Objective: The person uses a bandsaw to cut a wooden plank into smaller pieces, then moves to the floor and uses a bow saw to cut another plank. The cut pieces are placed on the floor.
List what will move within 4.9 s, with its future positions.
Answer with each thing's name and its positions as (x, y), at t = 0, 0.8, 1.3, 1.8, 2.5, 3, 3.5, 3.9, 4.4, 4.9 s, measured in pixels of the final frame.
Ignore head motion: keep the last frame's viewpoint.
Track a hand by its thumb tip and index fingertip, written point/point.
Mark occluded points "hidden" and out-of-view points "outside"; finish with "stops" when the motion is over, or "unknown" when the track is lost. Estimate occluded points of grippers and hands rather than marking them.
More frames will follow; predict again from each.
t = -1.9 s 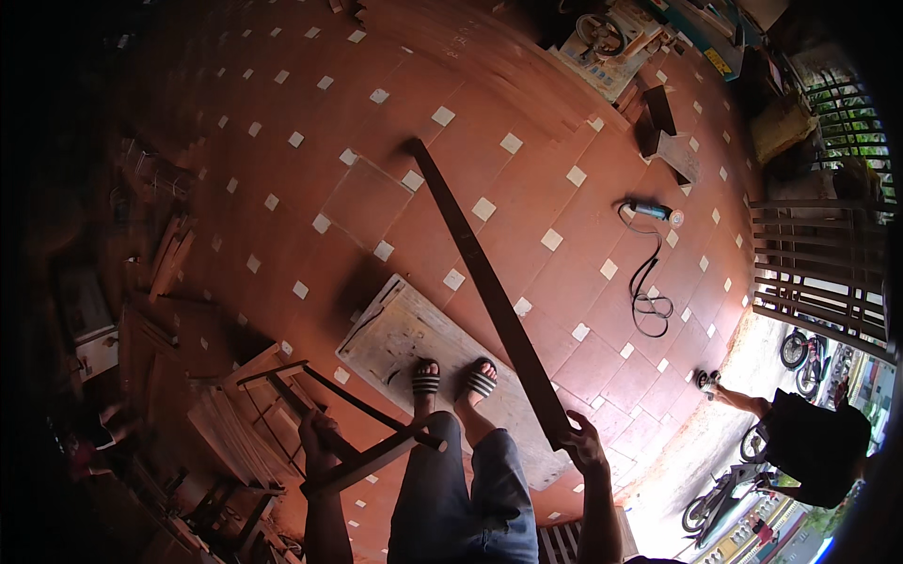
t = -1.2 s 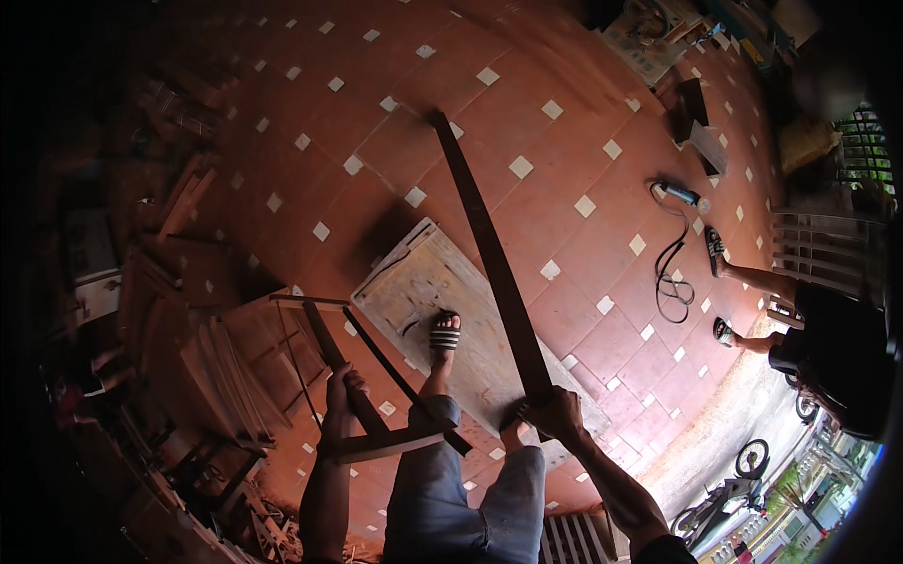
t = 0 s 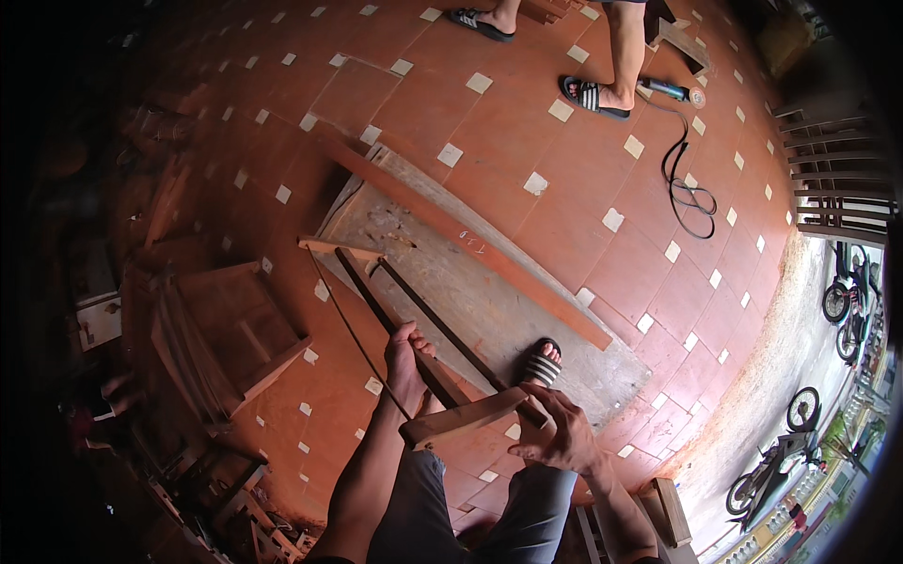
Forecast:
long reddish wooden plank: (466, 237) (466, 237) (466, 237) (466, 237) (466, 237) (466, 237) (466, 237) (466, 237) (442, 218) (440, 201)
wooden frame bow saw: (395, 327) (502, 253) (538, 172) (516, 188) (498, 200) (498, 200) (498, 200) (498, 200) (506, 192) (533, 183)
left hand: (410, 319)/(408, 333) (399, 489)/(379, 485) (399, 446)/(379, 447) (448, 324)/(436, 320) (490, 428)/(499, 407) (480, 423)/(484, 412) (448, 431)/(450, 423) (421, 248)/(420, 234) (441, 233)/(441, 207) (423, 203)/(426, 176)
right hand: (516, 432)/(528, 390) (520, 369)/(532, 374) (582, 256)/(594, 262) (513, 267)/(517, 253) (570, 375)/(576, 393) (512, 417)/(515, 413) (497, 429)/(497, 435) (542, 340)/(550, 337) (511, 285)/(514, 269) (545, 274)/(552, 268)

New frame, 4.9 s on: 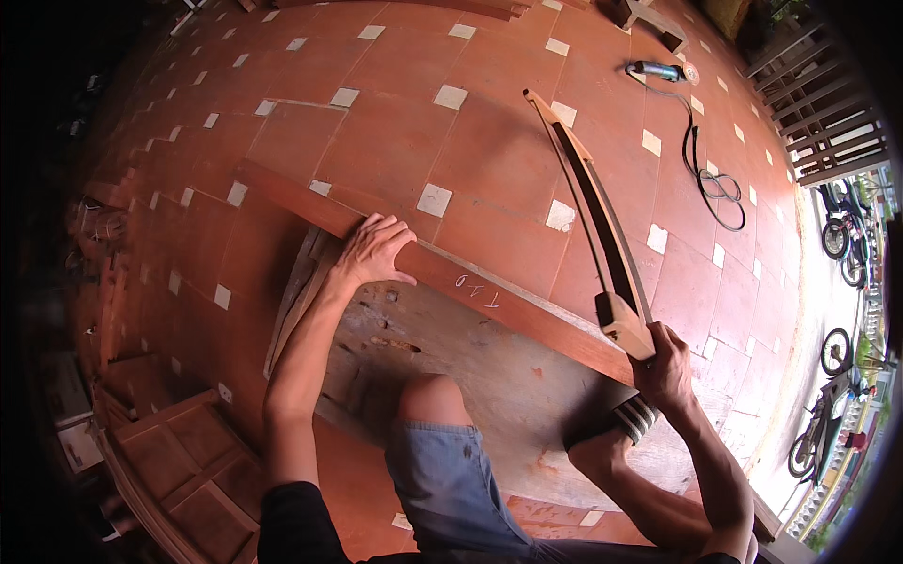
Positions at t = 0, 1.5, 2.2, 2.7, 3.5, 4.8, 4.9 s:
wooden frame bow saw: (595, 211) (518, 300) (514, 291) (512, 282) (507, 265) (506, 333) (510, 252)
left hand: (413, 283)/(409, 240) (440, 292)/(446, 256) (439, 289)/(444, 252) (440, 287)/(445, 251) (440, 286)/(444, 252) (377, 205)/(310, 216) (382, 204)/(314, 213)
right hand: (634, 348)/(644, 336) (534, 435)/(541, 449) (532, 426)/(542, 442) (531, 415)/(540, 432) (522, 400)/(527, 414) (543, 478)/(549, 490) (518, 377)/(523, 395)

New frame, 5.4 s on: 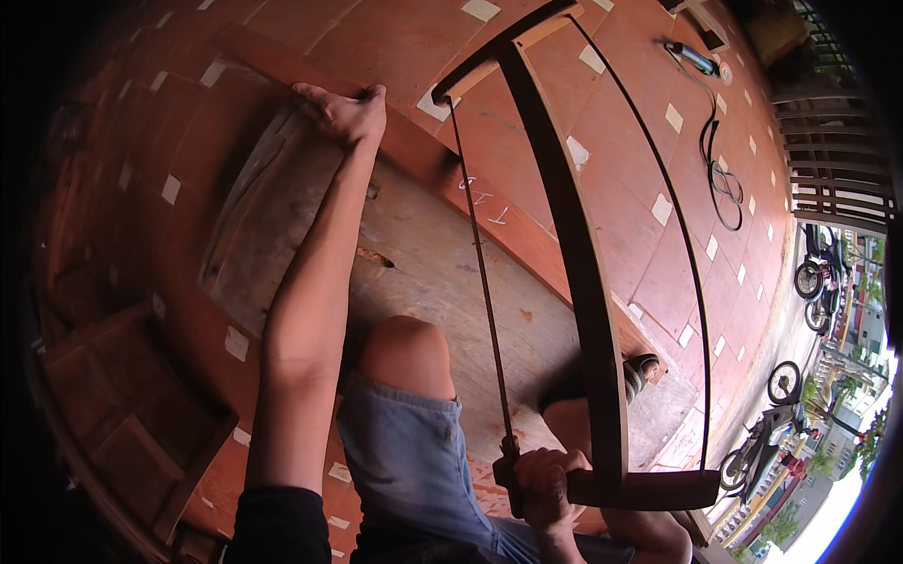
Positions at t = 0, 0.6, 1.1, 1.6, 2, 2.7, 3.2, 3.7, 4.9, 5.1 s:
long reddish wooden plank: (446, 175) (448, 172) (446, 173) (437, 158) (437, 158) (437, 177) stops
wooden frame bow saw: (576, 240) (576, 244) (571, 233) (540, 139) (543, 131) (536, 139) (556, 190) (570, 227) (562, 220) (556, 186)
left hand: (377, 86)/(295, 88) (380, 86)/(294, 86) (377, 87)/(295, 88) (412, 484)/(477, 415) outside (380, 96)/(317, 100) (385, 93)/(317, 94) stops
right hand: (554, 459)/(549, 470) (554, 465)/(549, 477) (548, 453)/(547, 466) (523, 308)/(521, 326) (524, 310)/(520, 327) (522, 320)/(526, 342) (540, 418)/(540, 429) (548, 459)/(547, 470) (548, 452)/(547, 456) (534, 386)/(533, 399)

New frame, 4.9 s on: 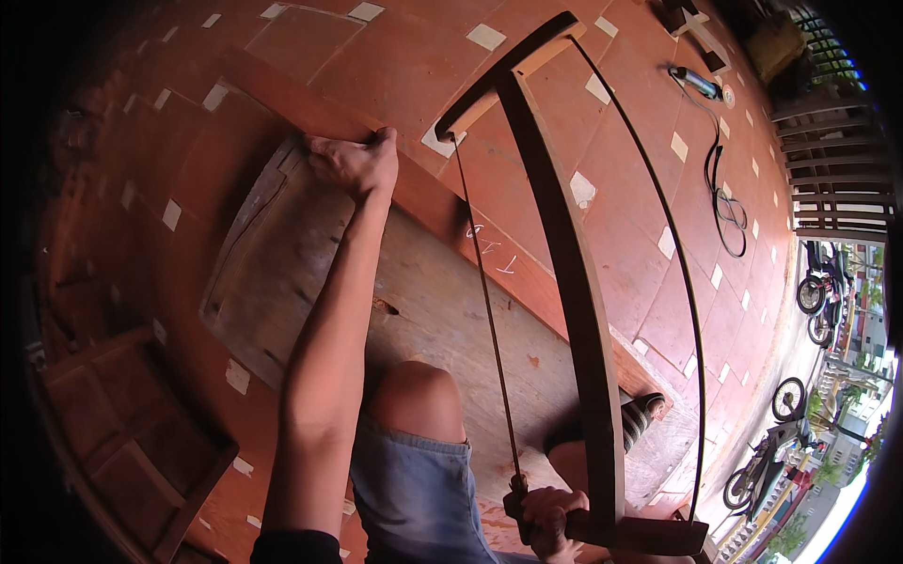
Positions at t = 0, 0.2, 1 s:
wooden frame bow saw: (573, 268) (569, 234) (553, 155)
right hand: (554, 500)/(553, 502) (542, 438)/(540, 449) (524, 314)/(525, 335)

